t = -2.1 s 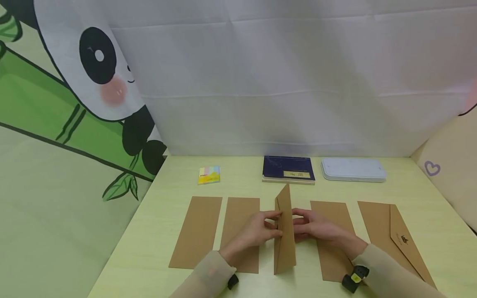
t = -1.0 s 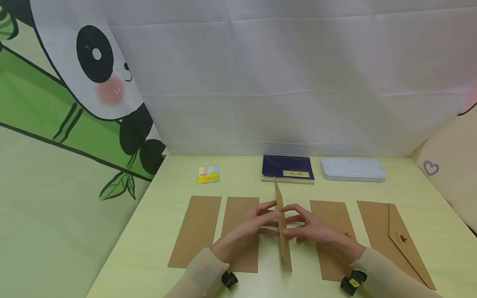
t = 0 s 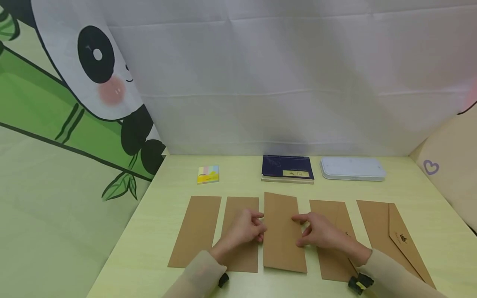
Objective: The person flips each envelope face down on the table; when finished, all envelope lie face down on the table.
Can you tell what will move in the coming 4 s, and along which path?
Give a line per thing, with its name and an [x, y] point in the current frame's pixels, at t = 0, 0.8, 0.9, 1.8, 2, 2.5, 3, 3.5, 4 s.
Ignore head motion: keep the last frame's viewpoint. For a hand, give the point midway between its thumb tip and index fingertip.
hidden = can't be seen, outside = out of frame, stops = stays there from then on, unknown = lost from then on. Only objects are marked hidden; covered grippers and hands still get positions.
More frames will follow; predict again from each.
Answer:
left hand: [259, 222] [260, 231] [260, 231] [287, 226] [297, 227] [309, 233] [306, 240] [309, 244] [309, 248]
right hand: [286, 230] [288, 233] [288, 234] [310, 229] [322, 230] [339, 232] stops

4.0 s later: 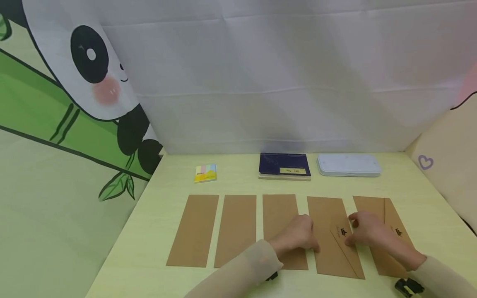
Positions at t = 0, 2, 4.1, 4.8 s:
brown kraft envelope: [334, 236] [338, 233] [341, 226] [336, 225]
left hand: [307, 244] [311, 238] [331, 225] [328, 216]
right hand: [339, 229] [345, 224] [336, 219] [329, 224]

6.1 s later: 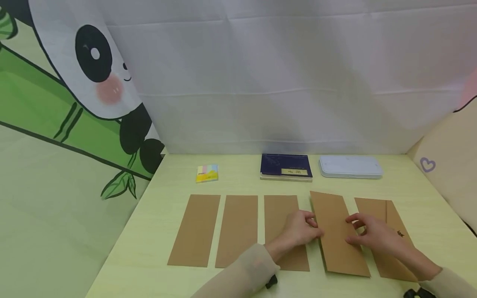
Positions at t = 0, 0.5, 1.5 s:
left hand: [312, 223] [314, 231] [328, 222]
right hand: [337, 230] [338, 232] [356, 227]

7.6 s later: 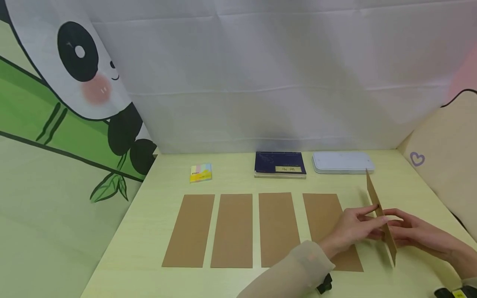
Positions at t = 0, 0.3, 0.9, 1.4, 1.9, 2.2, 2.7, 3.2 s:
brown kraft envelope: [382, 219] [383, 221] [382, 224] [382, 229] stops
left hand: [375, 211] [370, 210] [361, 216] [359, 226] [359, 233] [360, 234] [361, 238] [361, 238]
right hand: [376, 221] [377, 221] [381, 225] [388, 228] [386, 231] stops

